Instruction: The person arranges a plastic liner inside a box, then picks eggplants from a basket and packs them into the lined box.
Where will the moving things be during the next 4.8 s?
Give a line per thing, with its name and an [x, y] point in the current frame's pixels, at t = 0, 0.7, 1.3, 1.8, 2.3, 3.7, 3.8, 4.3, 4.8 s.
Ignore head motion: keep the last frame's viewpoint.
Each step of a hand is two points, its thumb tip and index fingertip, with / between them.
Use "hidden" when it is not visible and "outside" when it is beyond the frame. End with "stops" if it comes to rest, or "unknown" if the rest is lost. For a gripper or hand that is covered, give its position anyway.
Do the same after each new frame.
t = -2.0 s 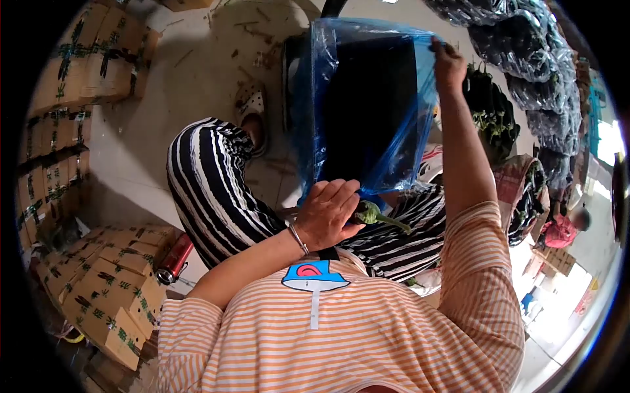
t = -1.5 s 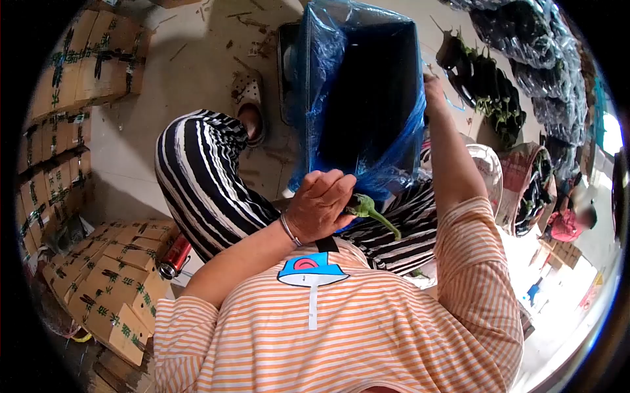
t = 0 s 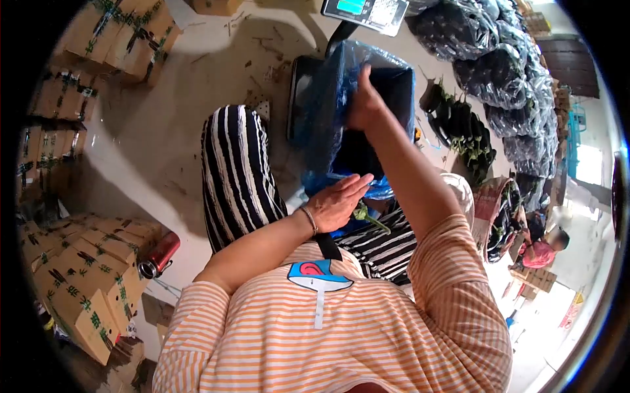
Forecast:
blue plastic liner: [356, 118] [365, 123] [362, 121] [356, 115] [356, 118] [363, 124] [363, 124] [380, 124] [380, 124]
open cardboard box: [372, 118] [373, 129] [376, 129] [375, 130] [370, 127] [384, 125] stops
dark eggplant with green stem: [354, 210] [338, 228] [343, 213] [351, 211] [350, 210] hidden hidden [337, 226] [425, 177]
left hand: [351, 213]/[360, 188] [330, 229]/[337, 213] [339, 222]/[343, 201] [347, 221]/[353, 201] [342, 216]/[355, 194] [333, 212]/[341, 196] [334, 209]/[342, 191] [334, 242]/[336, 217] [428, 124]/[411, 129]
right hand: [362, 63]/[333, 78] [460, 170]/[447, 146] [411, 156]/[412, 154] [371, 174]/[371, 168] [371, 181]/[371, 178] [321, 183]/[325, 179] [320, 189]/[323, 183] [408, 198]/[408, 187] [427, 178]/[447, 129]

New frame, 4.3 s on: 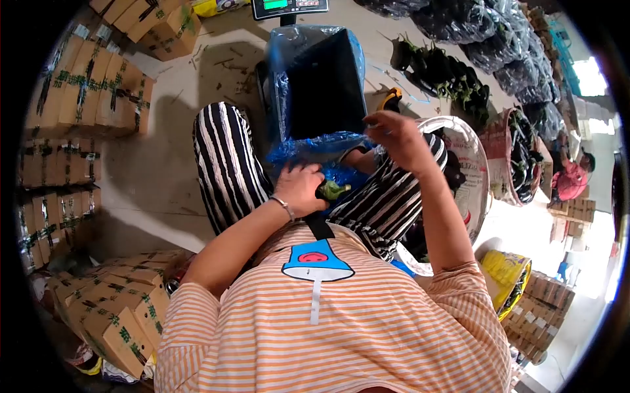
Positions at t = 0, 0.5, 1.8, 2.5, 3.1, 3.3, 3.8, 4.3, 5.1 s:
dark eggplant with green stem: [323, 191] [357, 95] [295, 117] hidden hidden hidden hidden hidden hidden
long dark eggplant: hidden hidden hidden [408, 190] [414, 193] [462, 197] [476, 164] [459, 152] [471, 152]
slender dark eggplant: hidden hidden hidden hidden hidden hidden [406, 227] [439, 218] [464, 202]
left hand: [324, 206]/[320, 182] [322, 43]/[329, 62] [288, 37]/[283, 40] [296, 62]/[286, 29] [462, 158]/[457, 157] [461, 150]/[459, 153] [465, 150]/[458, 160] [442, 115]/[457, 148] [452, 122]/[461, 137]
right hand: [370, 132]/[367, 122] [349, 88]/[357, 43] [281, 122]/[283, 112] [464, 218]/[464, 218] [406, 208]/[413, 197] [446, 217]/[458, 199] [390, 205]/[390, 215] [444, 239]/[439, 223] [457, 198]/[461, 186]

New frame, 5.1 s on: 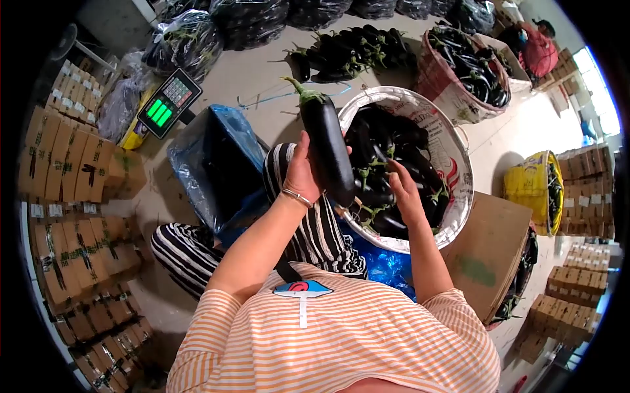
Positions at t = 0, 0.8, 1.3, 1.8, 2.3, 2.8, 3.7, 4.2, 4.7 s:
long dark eggplant: [328, 147] [323, 68] [305, 61] [321, 61] [321, 56] [321, 56] hidden hidden hidden
long glossy eggplant: hidden hidden hidden hidden hidden hidden [429, 209] [435, 210] [411, 165]
left hand: [300, 131]/[334, 128] [347, 124]/[342, 111] [336, 91]/[334, 89] [331, 87]/[329, 89] [343, 96]/[344, 99] [358, 118]/[360, 114] [339, 142]/[340, 131] [351, 143]/[354, 137] [400, 146]/[411, 155]
right hand: [386, 179]/[392, 160] [334, 76]/[332, 82] [311, 74]/[316, 71] [334, 68]/[341, 71] [332, 70]/[331, 71] [367, 61]/[362, 60] [428, 203]/[436, 206] [431, 210]/[438, 205] [454, 146]/[438, 139]

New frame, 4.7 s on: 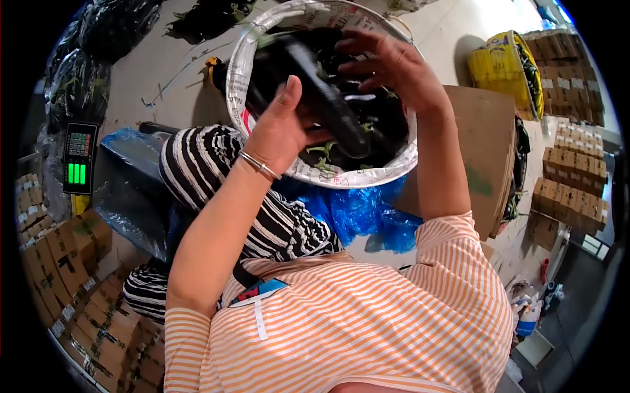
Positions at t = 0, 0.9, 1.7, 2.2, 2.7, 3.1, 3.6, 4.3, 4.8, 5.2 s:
long glossy eggplant: [320, 93] [220, 108] [225, 137] [193, 177] [90, 284] [97, 285] [101, 295] [117, 307] [118, 318] [87, 303]
plump glossy eggplant: hidden [351, 151] [311, 106] [223, 134] [78, 269] [90, 271] [91, 280] [98, 296] [103, 309] [68, 288]
dark eggplant with long stem: hidden hidden hidden hidden [369, 141] [365, 113] [301, 132] [391, 157] [336, 150] [164, 176]
thick dark eggplant: hidden hidden hidden hidden hidden hidden [309, 148] [352, 126] [287, 133] [137, 163]
left hand: [285, 76]/[320, 77] [197, 94]/[210, 94] [175, 111]/[242, 89] [142, 158]/[209, 98] [89, 308]/[68, 245] [93, 299]/[81, 250] [88, 296]/[78, 259] [103, 316]/[88, 285] [112, 326]/[93, 300] [78, 319]/[58, 285]
right hand: [380, 40]/[351, 38] [355, 157]/[354, 133] [336, 66]/[279, 77] [291, 94]/[284, 86] [368, 135]/[377, 117] [388, 97]/[386, 102] [322, 113]/[326, 117] [437, 126]/[407, 103] [369, 90]/[316, 84] [122, 85]/[110, 124]

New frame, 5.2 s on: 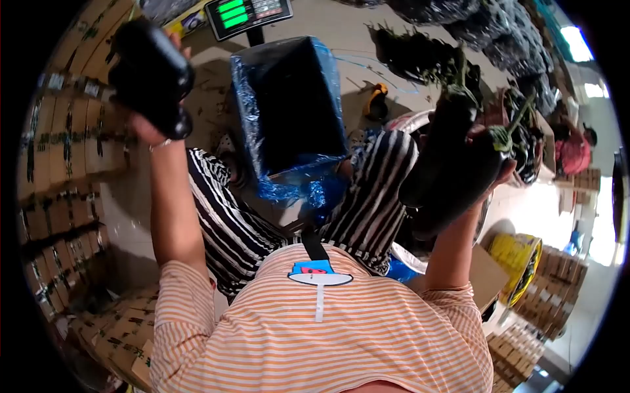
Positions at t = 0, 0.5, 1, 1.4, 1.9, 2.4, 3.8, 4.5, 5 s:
long glossy eggplant: [148, 100] [147, 79] [156, 71] [158, 66] [176, 45] [226, 30] [226, 53] [192, 59] [181, 64]
plump glossy eggplant: [155, 57] [161, 42] [169, 40] [172, 34] [187, 19] [234, 11] [267, 22] [304, 53] [307, 109]
dark eggplant with long stem: [461, 185] [307, 118] [298, 92] [305, 109] [388, 33] [460, 73] hidden hidden hidden
thick dark eggplant: [438, 147] [289, 120] [276, 124] [286, 133] hidden hidden hidden hidden hidden
left hand: [113, 94]/[148, 35] [111, 86]/[123, 58] [117, 76]/[132, 45] [117, 74]/[133, 43] [149, 23]/[174, 14] [213, 7]/[229, 6] [194, 35]/[231, 20] [157, 49]/[188, 30] [137, 59]/[167, 36]
right hand: [513, 163]/[476, 133] [279, 81]/[292, 85] [262, 113]/[287, 92] [272, 129]/[291, 109] [382, 43]/[394, 6] [480, 80]/[471, 82] [282, 21]/[270, 17] [317, 31]/[297, 51] [295, 90]/[300, 102]

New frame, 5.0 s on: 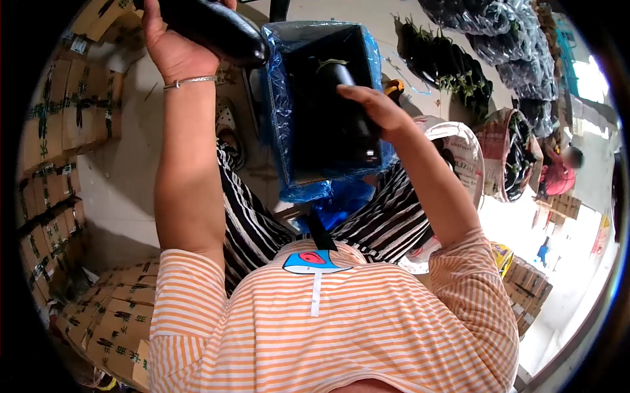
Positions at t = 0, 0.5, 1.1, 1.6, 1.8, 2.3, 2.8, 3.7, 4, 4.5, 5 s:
long glossy eggplant: [209, 25] [209, 21] [203, 24] [196, 24] [191, 25] [204, 22] [324, 12] [315, 108] hidden hidden hidden
plump glossy eggplant: [348, 110] [312, 108] [314, 117] [318, 107] [318, 107] hidden hidden hidden hidden hidden hidden
left hand: [144, 10]/outside [141, 10]/outside [136, 11]/outside [129, 17]/outside [127, 20]/outside [151, 9]/outside [312, 20]/outside outside outside [409, 106]/[432, 93] [480, 209]/[472, 193]
right hand: [343, 87]/[337, 98] [286, 126]/[304, 105] [293, 115]/[297, 98] [298, 113]/[315, 90] [302, 113]/[316, 93] [302, 87]/[304, 83] [382, 33]/[323, 54] [284, 123]/[279, 103] [306, 111]/[296, 98] [439, 222]/[436, 221] [400, 205]/[402, 206]

